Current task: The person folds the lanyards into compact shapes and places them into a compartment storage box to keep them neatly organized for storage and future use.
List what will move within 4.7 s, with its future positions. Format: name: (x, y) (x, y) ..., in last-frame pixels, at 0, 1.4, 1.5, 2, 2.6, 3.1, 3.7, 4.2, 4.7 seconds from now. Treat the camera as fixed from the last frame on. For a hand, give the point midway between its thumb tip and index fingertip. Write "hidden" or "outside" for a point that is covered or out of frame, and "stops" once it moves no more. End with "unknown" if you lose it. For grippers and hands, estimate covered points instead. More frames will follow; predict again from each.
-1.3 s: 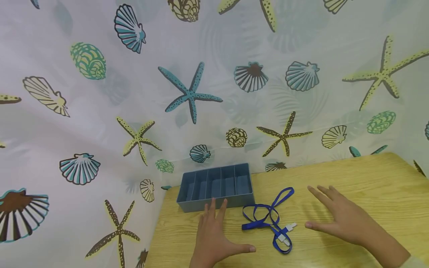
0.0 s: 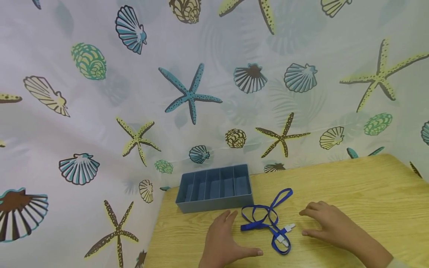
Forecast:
left hand: (248, 223) (264, 230) (265, 231) (270, 234) (271, 234) (272, 231) (273, 228) (274, 224) (274, 214)
right hand: (296, 220) (286, 225) (285, 225) (284, 227) (282, 229) (282, 229) (283, 226) (281, 219) (278, 208)

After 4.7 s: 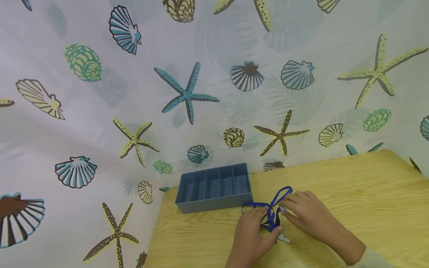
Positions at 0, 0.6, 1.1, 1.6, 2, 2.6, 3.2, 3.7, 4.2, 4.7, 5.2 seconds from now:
blue lanyard with white clip: (273, 206) (273, 206) (271, 207) (268, 204) (268, 198) (265, 193) (266, 191) (268, 188) (269, 186) (270, 184) (272, 183)
blue lanyard with white clip: (271, 223) (271, 223) (275, 230) (269, 226) (267, 215) (264, 209) (261, 212) (259, 216) (257, 217) (256, 217) (253, 216)
left hand: (273, 212) (274, 210) (272, 204) (267, 200) (264, 197) (259, 195) (255, 193) (253, 193) (251, 193) (247, 191) (245, 190)
right hand: (278, 206) (272, 205) (270, 204) (271, 197) (277, 189) (287, 181) (296, 175) (305, 168) (312, 164) (319, 160) (326, 158)

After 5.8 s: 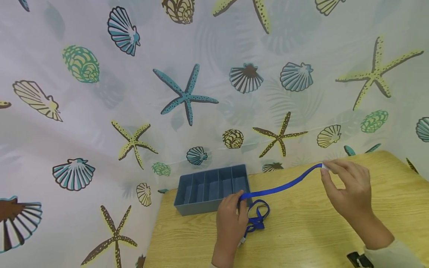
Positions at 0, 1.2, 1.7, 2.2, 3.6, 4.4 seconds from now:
blue lanyard with white clip: (273, 191) (293, 218) (283, 215) (277, 207) (271, 198) (268, 195)
left hand: (245, 192) (271, 198) (285, 193) (280, 196) (268, 192) (262, 194)
right hand: (319, 165) (295, 175) (281, 179) (287, 174) (308, 172) (315, 170)

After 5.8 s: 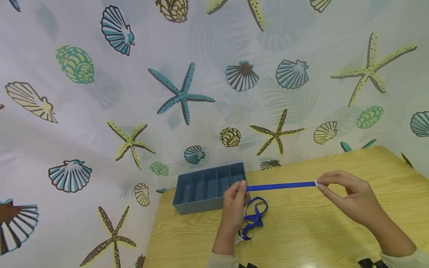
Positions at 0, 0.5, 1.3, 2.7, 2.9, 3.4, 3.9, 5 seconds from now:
blue lanyard with white clip: (263, 188) (263, 190) (260, 187) (274, 201) (275, 202) (275, 205) (279, 198) (301, 178)
left hand: (244, 188) (245, 189) (256, 180) (273, 188) (274, 189) (273, 191) (276, 193) (281, 205)
right hand: (316, 184) (313, 186) (292, 205) (283, 193) (281, 192) (278, 192) (281, 184) (316, 157)

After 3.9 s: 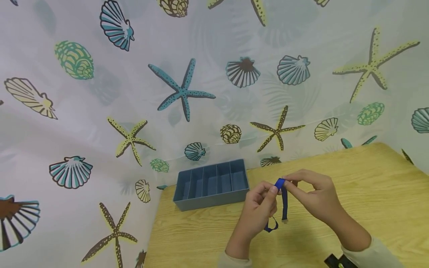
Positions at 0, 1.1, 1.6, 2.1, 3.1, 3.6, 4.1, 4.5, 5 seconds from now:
blue lanyard with white clip: (280, 195) (302, 175) (310, 174) (314, 175) (316, 182) (315, 185) (313, 186) (311, 186) (316, 186)
left hand: (277, 189) (281, 202) (277, 205) (279, 212) (295, 216) (301, 218) stops
right hand: (282, 181) (317, 154) (333, 147) (337, 145) (328, 150) (320, 154) (314, 159) (312, 161) (322, 156)

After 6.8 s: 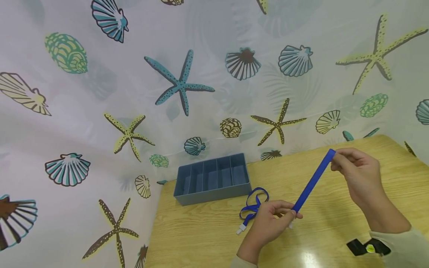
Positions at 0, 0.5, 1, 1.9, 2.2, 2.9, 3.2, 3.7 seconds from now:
blue lanyard with white clip: (313, 182) (317, 190) (316, 197) (315, 199) (315, 200) (305, 201) (300, 199) (293, 194)
left hand: (295, 206) (305, 211) (308, 217) (311, 217) (310, 217) (304, 201) (298, 195) (290, 190)
right hand: (327, 154) (323, 156) (318, 160) (314, 161) (312, 163) (300, 176) (295, 185) (294, 200)

